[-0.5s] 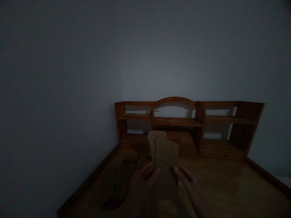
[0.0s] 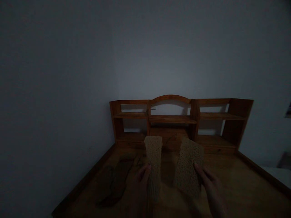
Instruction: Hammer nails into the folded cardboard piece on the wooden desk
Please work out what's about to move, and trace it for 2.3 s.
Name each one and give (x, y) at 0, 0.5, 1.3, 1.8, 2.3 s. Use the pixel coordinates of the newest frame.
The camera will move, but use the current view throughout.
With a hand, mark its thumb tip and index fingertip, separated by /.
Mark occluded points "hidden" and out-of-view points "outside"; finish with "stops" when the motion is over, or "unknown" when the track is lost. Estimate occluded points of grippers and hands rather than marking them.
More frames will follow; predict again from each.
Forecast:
wide brown cardboard piece: (189, 168) (181, 169) (165, 172) (163, 176) (161, 174)
narrow brown cardboard piece: (153, 161) (160, 171) (154, 165) (151, 161) (149, 162)

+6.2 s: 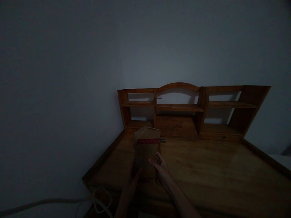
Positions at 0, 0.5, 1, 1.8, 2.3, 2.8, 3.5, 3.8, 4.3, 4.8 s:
folded cardboard with red stripes: (146, 155) (145, 155) (141, 153) (129, 155) (137, 162) (152, 166) (177, 153) (182, 158) (183, 160) (184, 162)
left hand: (140, 168)/(136, 160) (138, 168)/(133, 162) (135, 168)/(131, 162) (127, 167)/(128, 163) (131, 167)/(130, 165) (147, 166)/(145, 158) (167, 163)/(162, 153) (177, 164)/(172, 155) (162, 164)/(155, 159) (162, 160)/(162, 161)
right hand: (151, 159)/(153, 152) (150, 159)/(152, 155) (151, 157)/(150, 158) (173, 145)/(173, 144) (150, 163)/(149, 158) (157, 158)/(158, 152) (179, 165)/(183, 155) unknown

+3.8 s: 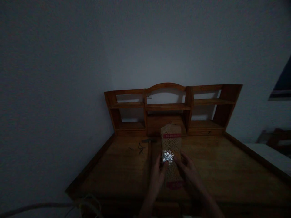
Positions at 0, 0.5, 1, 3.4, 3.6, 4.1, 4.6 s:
wooden-handled hammer: (150, 156) (151, 152) (152, 150) hidden hidden (201, 143) (199, 146)
folded cardboard with red stripes: (172, 156) (173, 158) (174, 160) (177, 162) stops
left hand: (166, 162)/(162, 154) (152, 164)/(146, 160) (153, 160)/(153, 162) (171, 143)/(171, 140) (170, 141)/(171, 138) (170, 142)/(171, 141) (171, 142)/(173, 139)

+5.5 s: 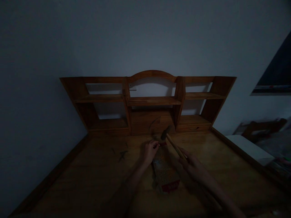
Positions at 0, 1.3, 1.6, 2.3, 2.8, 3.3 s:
right hand: (179, 158)/(175, 146) (176, 156)/(169, 146) stops

